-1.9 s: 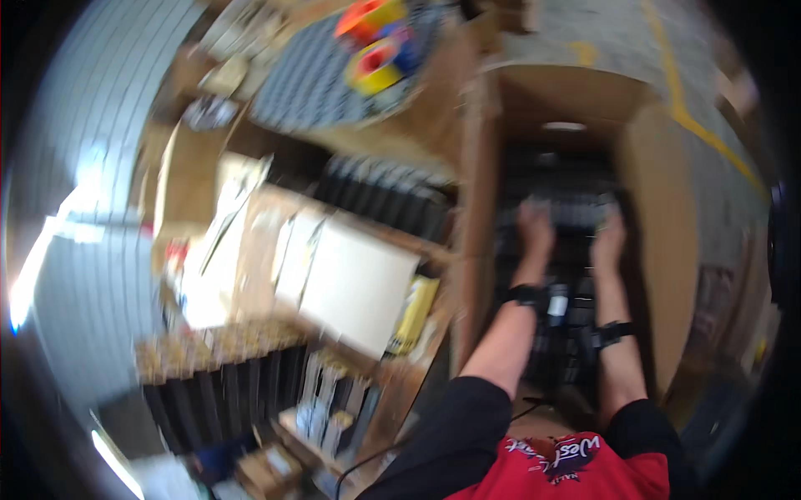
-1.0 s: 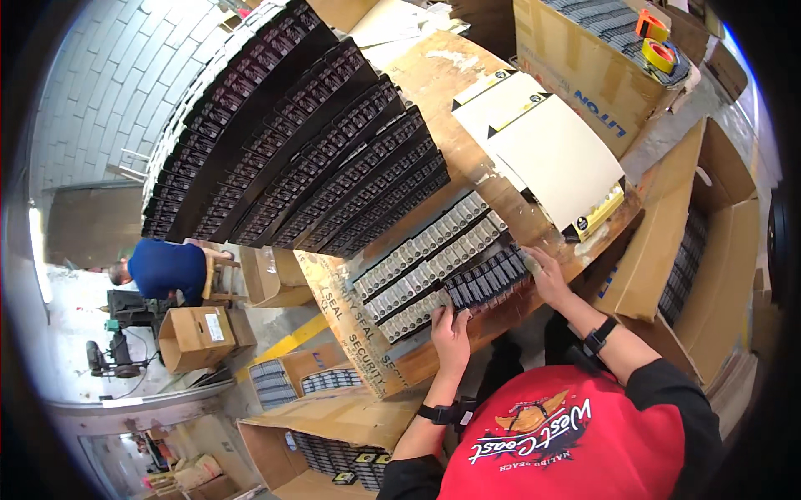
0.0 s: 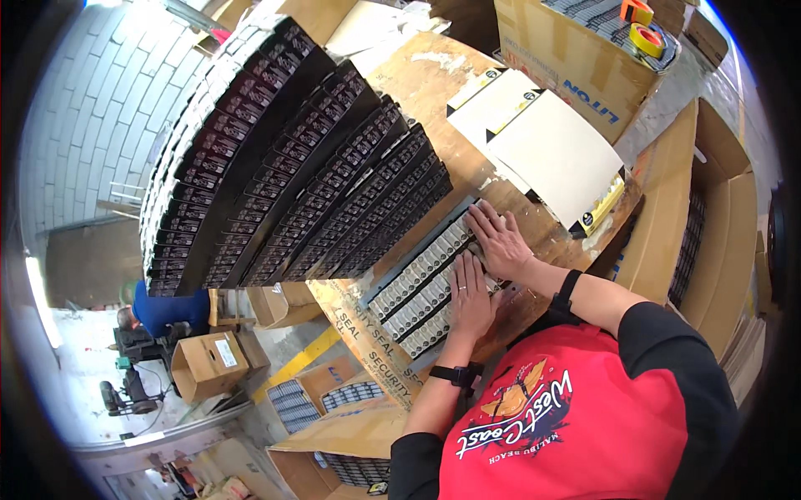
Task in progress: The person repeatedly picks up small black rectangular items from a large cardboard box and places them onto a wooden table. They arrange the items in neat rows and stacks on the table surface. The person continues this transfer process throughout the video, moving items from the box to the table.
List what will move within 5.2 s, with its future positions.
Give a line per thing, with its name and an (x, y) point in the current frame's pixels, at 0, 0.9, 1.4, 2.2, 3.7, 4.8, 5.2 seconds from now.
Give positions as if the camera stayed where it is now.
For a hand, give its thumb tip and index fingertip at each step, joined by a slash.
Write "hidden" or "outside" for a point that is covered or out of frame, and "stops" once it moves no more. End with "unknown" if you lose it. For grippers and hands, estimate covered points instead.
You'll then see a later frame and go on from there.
cardboard tray sheet: (557, 157) (557, 157) (557, 157) (557, 157) (557, 157) (472, 302) (468, 309)
left hand: (500, 292)/(474, 260) (385, 228)/(368, 205) (394, 236)/(373, 212) (233, 310)/(235, 281) (125, 271)/(135, 248) (412, 311)/(410, 310) (417, 316)/(405, 295)
right hand: (479, 251)/(471, 216) (440, 229)/(420, 209) (336, 161)/(324, 144) (393, 127)/(373, 110) (418, 2)/(410, 11) (427, 329)/(426, 326) (503, 248)/(494, 233)

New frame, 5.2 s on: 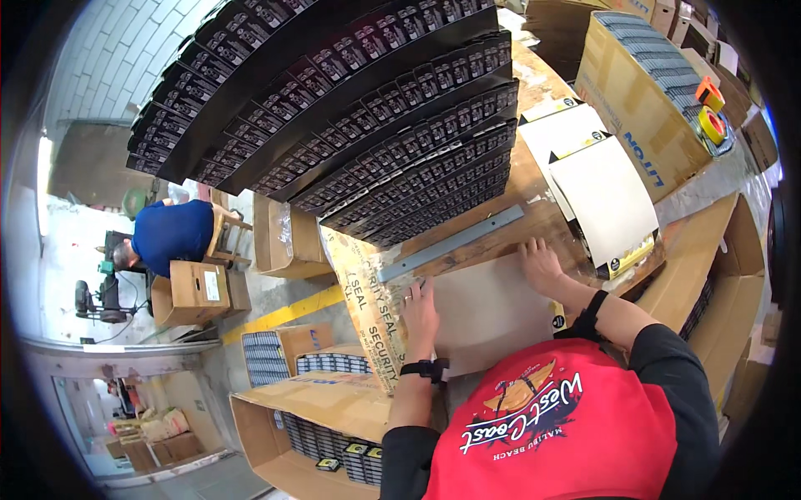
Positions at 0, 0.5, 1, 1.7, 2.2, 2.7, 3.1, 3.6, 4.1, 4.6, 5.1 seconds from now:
cardboard tray sheet: (482, 312) (484, 286) (479, 282) (476, 264) stops
small black and yellow box: hidden (347, 442) (347, 442) (347, 442) (347, 442) (359, 421) (368, 436) (352, 438) (347, 424) hidden hidden
small black and yellow box: hidden (328, 464) (328, 464) (328, 464) (328, 464) (328, 464) (328, 464) (328, 464) (316, 454) (344, 432) (346, 437)
left hand: (429, 304)/(425, 280) (432, 273)/(430, 263) (466, 343)/(465, 332) (476, 332)/(470, 321) (326, 478)/(331, 476) (369, 461)/(365, 466) (364, 456)/(366, 463) (365, 451)/(369, 457) (364, 454)/(367, 458) (362, 452)/(369, 458) (356, 456)/(361, 462)
right hand: (531, 265)/(527, 248) (515, 237)/(511, 229) (511, 222)/(503, 210) (540, 273)/(540, 268) (374, 396)/(372, 390) (366, 426)/(357, 415) (368, 442)/(370, 428) (350, 444)/(348, 426) (323, 449)/(323, 441) (349, 428)/(345, 419) (349, 435)/(351, 427)

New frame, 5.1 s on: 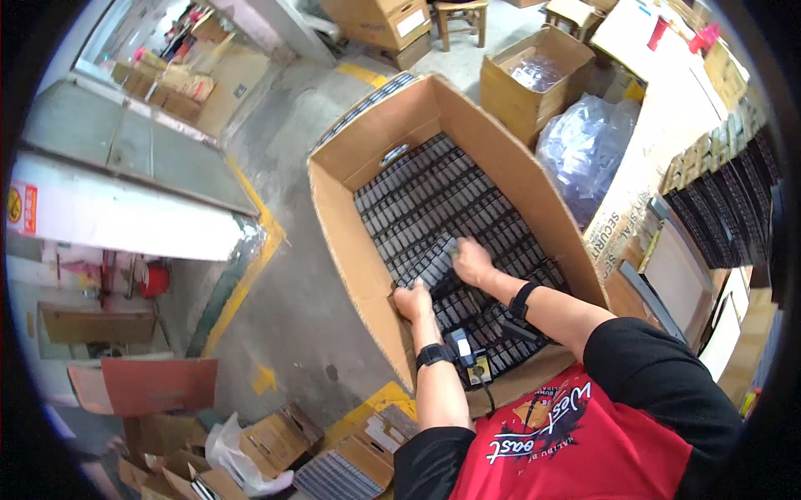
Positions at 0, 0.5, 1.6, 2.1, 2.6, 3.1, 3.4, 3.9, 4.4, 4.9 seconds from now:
row of small black boxes: (433, 265) (663, 167) (675, 240) stops
row of small black boxes: hidden hidden hidden hidden (654, 458) (655, 455) (659, 460) hidden (706, 312) (696, 280)
small black and yellow box: (452, 250) (702, 199) hidden hidden hidden hidden hidden hidden hidden hidden
left hand: (416, 276)/(405, 286) (641, 191)/(627, 154) (683, 212)/(684, 213) (740, 394)/(739, 393) (660, 447)/(660, 445) (660, 443)/(661, 439) (663, 449)/(668, 446) unknown
right hand: (451, 252)/(458, 246) (689, 195)/(691, 186) (693, 300)/(692, 299) (688, 457)/(690, 452) (635, 469)/(633, 476) (643, 464)/(641, 463) (646, 470)/(644, 477) unknown

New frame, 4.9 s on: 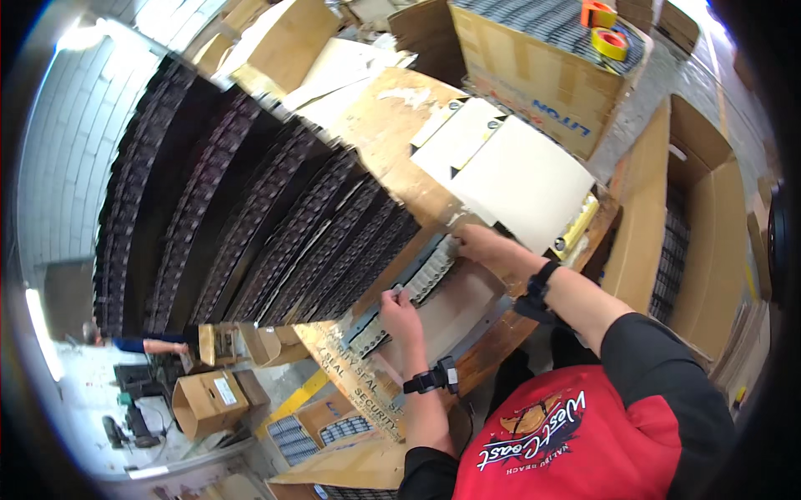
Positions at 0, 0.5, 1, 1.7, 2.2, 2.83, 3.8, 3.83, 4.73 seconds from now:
row of small black boxes: hidden hidden (664, 215) (654, 215) (661, 213) (668, 213) (435, 330) (424, 342) (393, 355)
left hand: (402, 293)/(396, 295) (477, 212)/(466, 198) (651, 206)/(654, 199) (642, 212)/(639, 205) (644, 214)/(641, 205) (651, 214)/(647, 204) (392, 348)/(393, 341) (385, 362)/(388, 355) (382, 474)/(375, 461)
right hand: (457, 252)/(458, 249) (619, 183)/(609, 180) (669, 228)/(670, 225) (662, 232)/(664, 230) (669, 229)/(673, 220) (671, 225)/(677, 220) (471, 316)/(465, 296) (458, 328)/(451, 312) (454, 293)/(446, 284)

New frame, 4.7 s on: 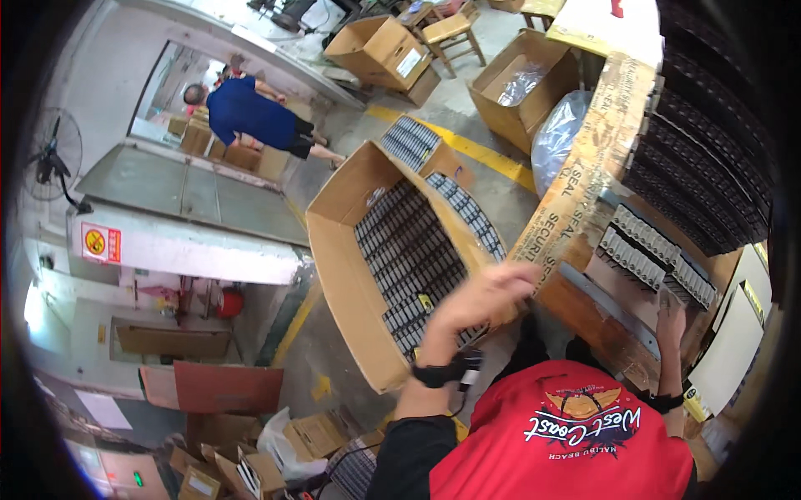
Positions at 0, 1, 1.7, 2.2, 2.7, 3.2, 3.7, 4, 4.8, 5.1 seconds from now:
row of small black boxes: hidden (462, 287) (398, 252) (675, 308) (672, 299) (679, 302) stops
small black and yellow box: hidden hidden hidden hidden hidden hidden (428, 355) (437, 350) (410, 290) (410, 285)
small black and yellow box: hidden hidden (457, 303) hidden hidden hidden (431, 232) (439, 246) (412, 267) (410, 278)
left hand: (527, 290)/(533, 272) (449, 305)/(449, 306) (369, 256)/(350, 255) (646, 311)/(646, 280) (656, 279)/(647, 275) (452, 246)/(458, 239) (415, 315)/(409, 318) (446, 349)/(438, 341) (410, 280)/(407, 290) (409, 275)/(410, 284)
right hand: (664, 301)/(669, 290) (482, 281)/(486, 275) (417, 224)/(448, 230) (701, 330)/(698, 331) (683, 318)/(686, 318) (691, 291)/(693, 278) (444, 248)/(443, 228) (452, 254)/(452, 235) (422, 270)/(418, 262) (414, 289)/(411, 273)

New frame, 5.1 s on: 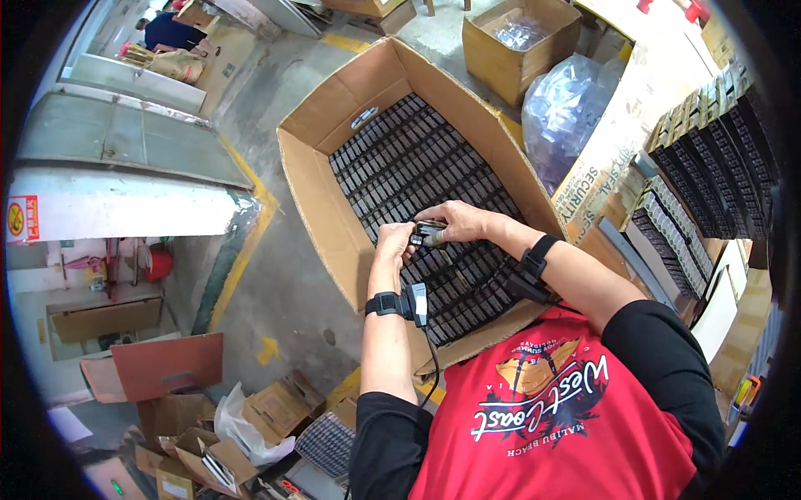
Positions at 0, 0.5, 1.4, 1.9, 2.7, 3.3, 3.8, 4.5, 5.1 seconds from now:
row of small black boxes: hidden hidden (421, 259) (399, 221) (636, 250) (625, 237) (637, 236) stops
small black and yellow box: (433, 227) (442, 215) (444, 246) hidden hidden hidden hidden hidden hidden
left hand: (414, 223)/(415, 234) (421, 236)/(426, 219) (413, 281)/(395, 274) (381, 229)/(367, 234) (622, 239)/(617, 226) (627, 207)/(612, 193) (636, 271)/(659, 253) (638, 273)/(659, 250) (648, 276)/(669, 266)
right hand: (431, 241)/(422, 220) (433, 209)/(432, 225) (441, 256)/(459, 226) (435, 219)/(440, 208) (649, 282)/(650, 281) (646, 254)/(640, 269) (664, 278)/(659, 282) (648, 279)/(646, 270) (646, 281)/(650, 266)

